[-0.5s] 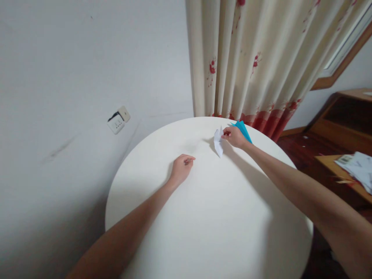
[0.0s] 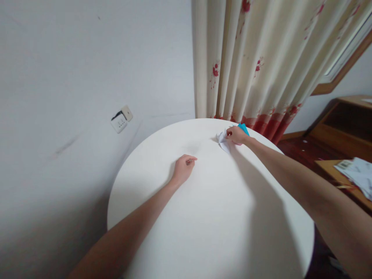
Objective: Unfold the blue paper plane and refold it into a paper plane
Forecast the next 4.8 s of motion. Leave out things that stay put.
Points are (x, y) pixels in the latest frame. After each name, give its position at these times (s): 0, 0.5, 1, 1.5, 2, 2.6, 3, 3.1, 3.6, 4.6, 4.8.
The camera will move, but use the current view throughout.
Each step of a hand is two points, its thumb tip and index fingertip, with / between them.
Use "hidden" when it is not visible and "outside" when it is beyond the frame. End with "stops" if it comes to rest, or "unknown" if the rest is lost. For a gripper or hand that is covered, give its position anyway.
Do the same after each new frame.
white origami paper: (223, 140) (226, 139) (226, 139) (226, 139) (224, 140) (207, 169) (209, 174) (209, 174) (203, 176) (207, 159) (207, 160)
left hand: (193, 161)/(198, 160) (193, 160)/(197, 159) (200, 167)/(198, 155) (201, 168)/(200, 157) (198, 166)/(200, 160) (201, 158)/(200, 154) (201, 159)/(201, 162) (202, 161)/(201, 161) (200, 160)/(197, 160) (206, 166)/(205, 166) (206, 167)/(205, 169)
right hand: (227, 138)/(227, 138) (238, 129)/(232, 127) (205, 165)/(202, 156) (206, 163)/(203, 155) (225, 137)/(223, 134) (205, 161)/(203, 166) (204, 166)/(202, 171) (204, 165)/(204, 171) (205, 168)/(203, 174) (211, 155)/(212, 160) (213, 153)/(213, 158)

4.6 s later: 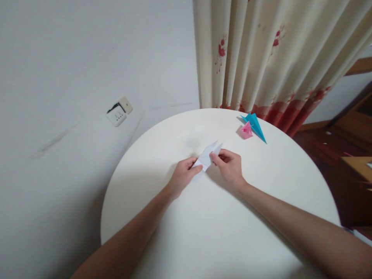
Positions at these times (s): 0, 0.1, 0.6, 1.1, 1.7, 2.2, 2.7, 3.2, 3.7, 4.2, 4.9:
white origami paper: (206, 157) (207, 158) (206, 158) (204, 161) (200, 166) (206, 160) (205, 161) (205, 161) (203, 158) (205, 155) (208, 164)
left hand: (205, 166)/(205, 165) (206, 167)/(205, 169) (201, 166)/(205, 165) (202, 160)/(205, 170) (200, 160)/(201, 164) (206, 166)/(200, 160) (203, 162)/(202, 157) (201, 163)/(205, 155) (196, 161)/(198, 158) (204, 167)/(199, 158) (206, 169)/(208, 167)
right hand: (211, 154)/(212, 159) (214, 151)/(215, 157) (203, 159)/(203, 166) (206, 159)/(210, 156) (204, 163)/(207, 166) (209, 158)/(212, 161) (208, 158)/(212, 161) (208, 159)/(212, 162) (209, 161)/(213, 160) (207, 161)/(210, 167) (212, 165)/(208, 154)

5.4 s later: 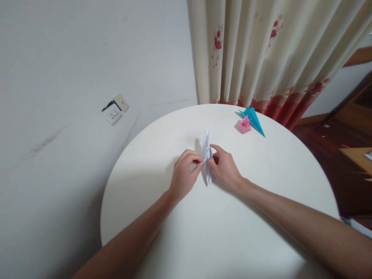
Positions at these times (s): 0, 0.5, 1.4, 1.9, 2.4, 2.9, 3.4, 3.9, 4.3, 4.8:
white origami paper: (206, 157) (202, 153) (204, 155) (204, 155) (204, 148) (193, 147) (195, 147) (192, 146) (192, 146) (197, 149)
left hand: (202, 162)/(204, 164) (198, 161)/(198, 147) (199, 159)/(206, 150) (194, 155)/(199, 146) (186, 150)/(181, 164) (190, 150)/(188, 160) (190, 154)/(188, 159) (186, 152)/(185, 156) (185, 156)/(184, 155) (190, 160)/(191, 159)
right hand: (212, 160)/(207, 148) (209, 154)/(208, 151) (206, 154)/(208, 156) (214, 155)/(214, 159) (219, 146)/(222, 152) (213, 155)/(207, 146) (212, 151)/(211, 153) (212, 153)/(209, 153) (206, 159)/(206, 144) (212, 150)/(210, 150)

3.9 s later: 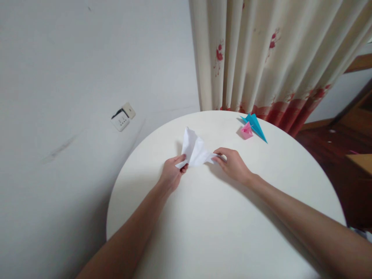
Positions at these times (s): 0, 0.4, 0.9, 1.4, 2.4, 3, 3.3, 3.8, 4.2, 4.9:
white origami paper: (195, 151) (196, 151) (200, 154) (205, 150) (207, 151) (207, 152) (205, 152) (204, 154) (200, 156) (205, 158)
left hand: (190, 156)/(189, 160) (188, 160)/(188, 160) (193, 164)/(194, 164) (199, 160)/(189, 148) (200, 162)/(203, 153) (196, 161)/(199, 160) (192, 156)/(194, 155) (198, 166)/(202, 151) (190, 155)/(190, 157) (181, 152)/(180, 157)
right hand: (215, 158)/(212, 158) (209, 164)/(209, 149) (215, 155)/(212, 155) (219, 154)/(219, 159) (206, 162)/(202, 164) (206, 164)/(205, 162) (206, 164)/(206, 161) (207, 164)/(207, 163) (207, 167)/(208, 168) (213, 160)/(212, 163)

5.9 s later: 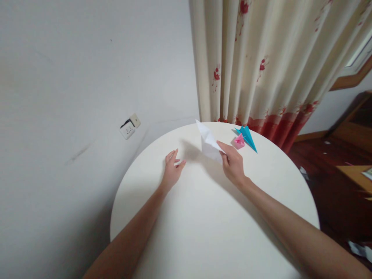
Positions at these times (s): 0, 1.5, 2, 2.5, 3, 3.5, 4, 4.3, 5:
white origami paper: (209, 143) (189, 165) (162, 159) (159, 157) stops
pink origami paper: (239, 142) (239, 142) (239, 142) (239, 139) (198, 162) (198, 169) (191, 158) (189, 159) (195, 168)
left hand: (186, 160)/(179, 149) (181, 165)/(179, 157) (173, 163)/(170, 155) (192, 165)/(190, 155) (195, 162)/(196, 160) (196, 167)/(197, 168) (184, 157)/(183, 159) (181, 158)/(175, 157) (192, 161)/(196, 160)
right hand: (221, 153)/(215, 149) (214, 164)/(217, 155) (220, 157)/(217, 154) (237, 149)/(234, 145) (199, 178)/(198, 181) (204, 174)/(200, 175) (207, 162)/(206, 164) (206, 164)/(204, 164) (199, 178)/(201, 183)

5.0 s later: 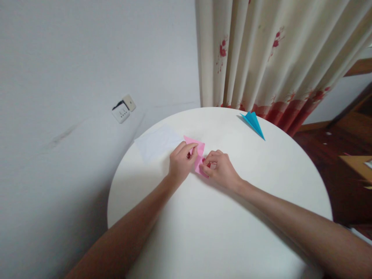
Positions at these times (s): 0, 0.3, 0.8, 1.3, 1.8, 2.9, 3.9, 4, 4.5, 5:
pink origami paper: (198, 155) (198, 148) (209, 154) (206, 151) (196, 152) (207, 156) (202, 143) (202, 143) (200, 144) (200, 148)
left hand: (196, 148)/(199, 147) (192, 146)/(193, 140) (200, 150)/(195, 142) (200, 151)/(196, 144) (194, 149)/(183, 139) (205, 158)/(208, 146) (191, 147)/(192, 149) (190, 147)/(190, 148) (198, 151)/(196, 151) (195, 151)/(196, 152)
right hand: (202, 166)/(205, 172) (208, 157)/(210, 162) (213, 151)/(209, 152) (213, 150)/(216, 154) (211, 151)/(213, 149) (207, 156)/(209, 160) (212, 148)/(213, 158) (213, 147)/(212, 156) (211, 149)/(210, 152) (210, 152)/(207, 153)

